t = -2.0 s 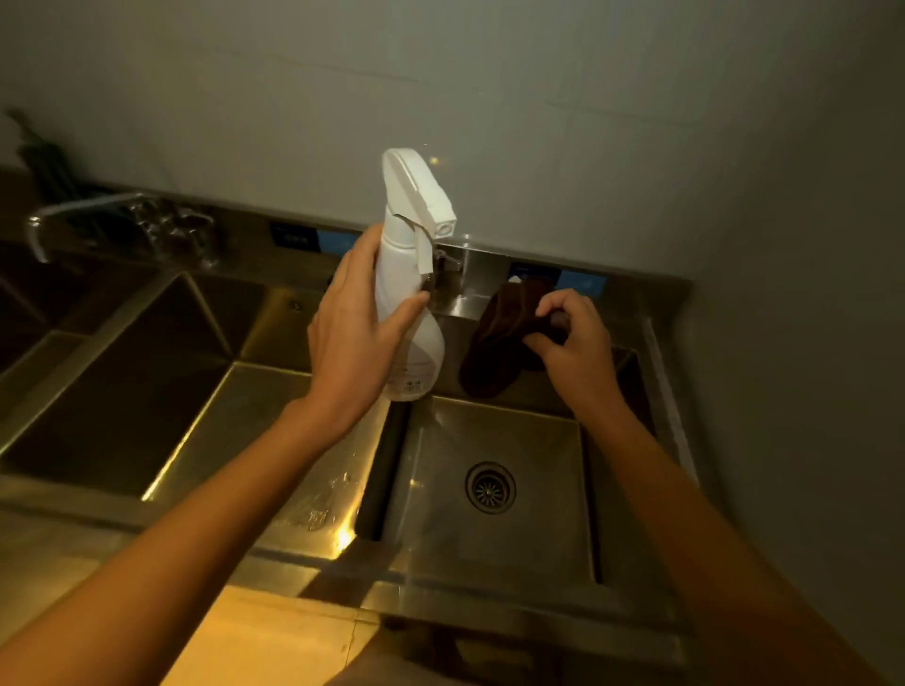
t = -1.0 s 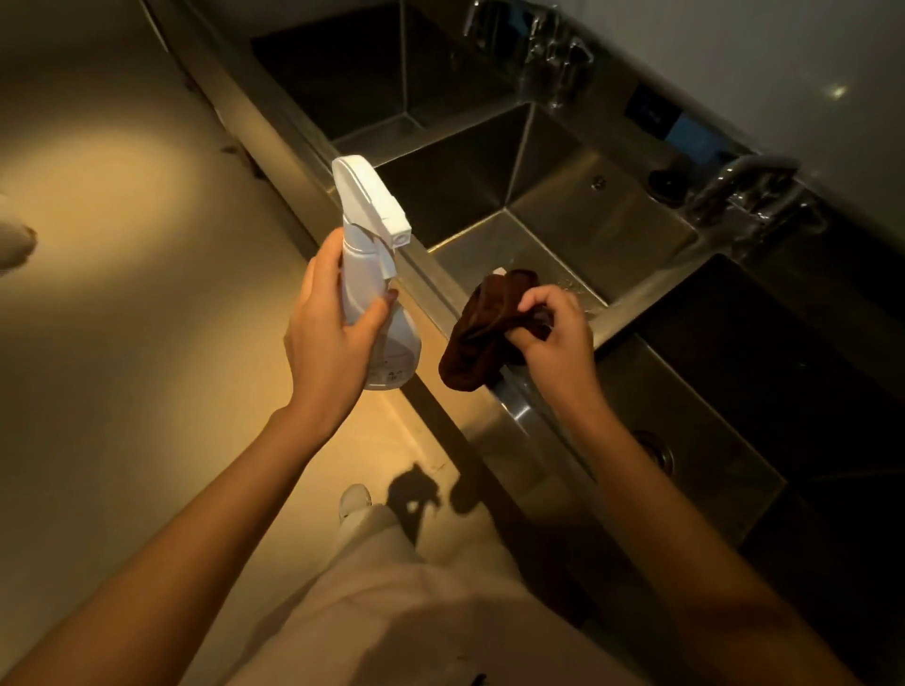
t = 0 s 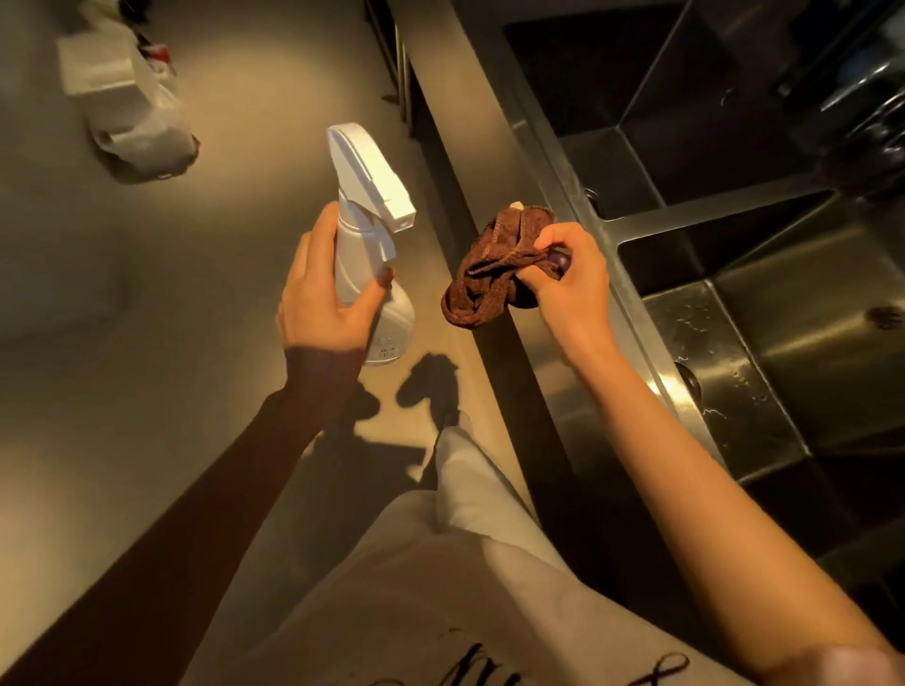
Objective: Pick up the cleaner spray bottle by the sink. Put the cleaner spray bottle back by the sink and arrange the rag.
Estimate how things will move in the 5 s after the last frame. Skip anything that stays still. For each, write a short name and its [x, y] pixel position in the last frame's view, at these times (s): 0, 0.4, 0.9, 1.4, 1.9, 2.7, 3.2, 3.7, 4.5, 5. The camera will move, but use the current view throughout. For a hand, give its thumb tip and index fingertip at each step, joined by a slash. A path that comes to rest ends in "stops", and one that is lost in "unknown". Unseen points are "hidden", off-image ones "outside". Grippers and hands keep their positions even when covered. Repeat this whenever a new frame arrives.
white spray bottle: [368, 248] [408, 96] [387, 1] outside outside outside outside outside outside outside
dark brown rag: [498, 265] [509, 130] [478, 39] outside outside outside outside outside outside outside
left hand: [385, 262]/[339, 204] [428, 101]/[389, 42] outside outside outside outside outside outside outside outside
right hand: [525, 270]/[534, 243] [536, 139]/[541, 107] [498, 47]/[506, 12] outside outside outside outside outside outside outside

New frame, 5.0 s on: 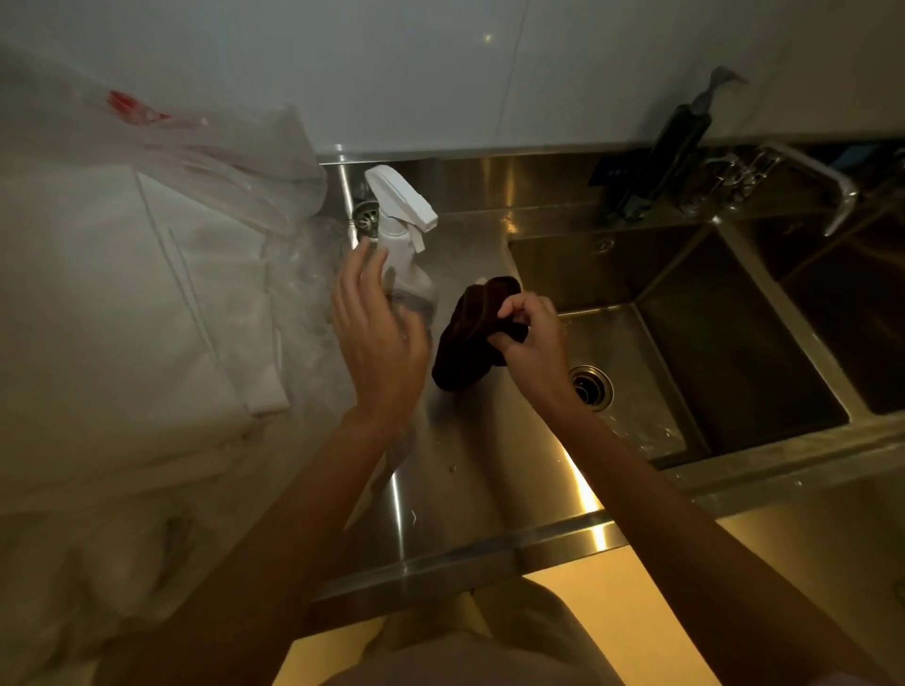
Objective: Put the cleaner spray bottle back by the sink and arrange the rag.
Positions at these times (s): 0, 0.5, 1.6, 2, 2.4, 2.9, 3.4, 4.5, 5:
dark brown rag: [475, 332] [595, 354] [829, 404] [831, 405] [779, 374] [763, 331] [774, 360] [796, 381] [823, 388]
left hand: [401, 311]/[379, 249] [579, 362]/[570, 302] [844, 375]/[837, 339] [841, 391]/[830, 360] [773, 333]/[792, 322] [805, 261]/[830, 246] [742, 301]/[720, 287] [856, 322]/[885, 263] [814, 320]/[840, 295]
right hand: [493, 337]/[497, 315] [606, 360]/[629, 340] [841, 413]/[886, 395] [838, 425]/[837, 399] [779, 409]/[808, 376] [761, 406]/[761, 387] [863, 320]/[857, 295] [827, 394]/[833, 372] outside

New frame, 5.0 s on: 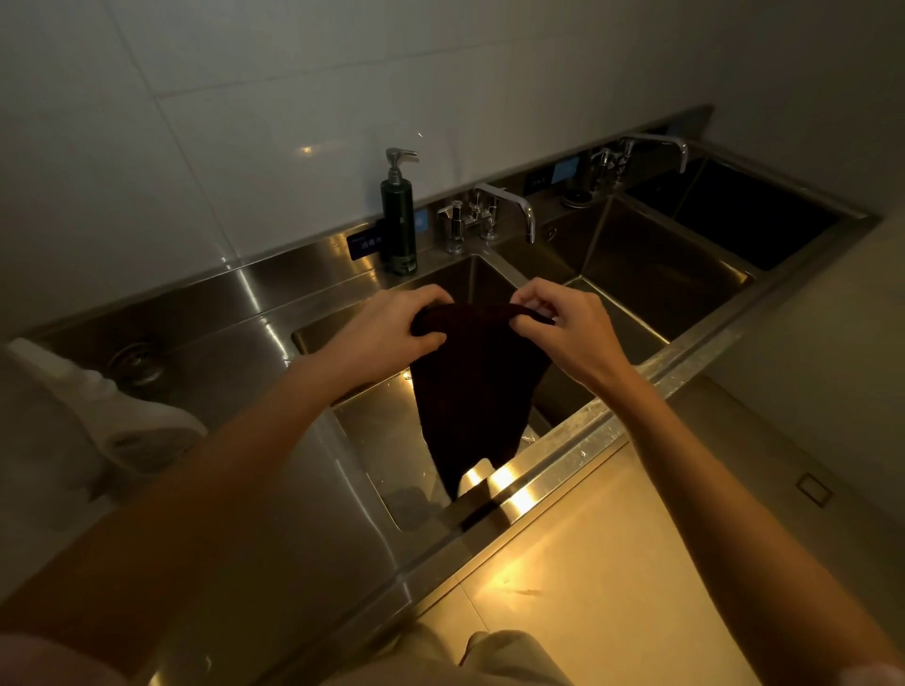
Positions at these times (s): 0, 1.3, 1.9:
dark brown rag: [475, 385] [317, 509] [321, 522]
left hand: [446, 335]/[459, 308] [282, 460]/[296, 462] [261, 509]/[288, 508]
right hand: [513, 314]/[507, 308] [331, 525]/[337, 502] [283, 581]/[300, 557]

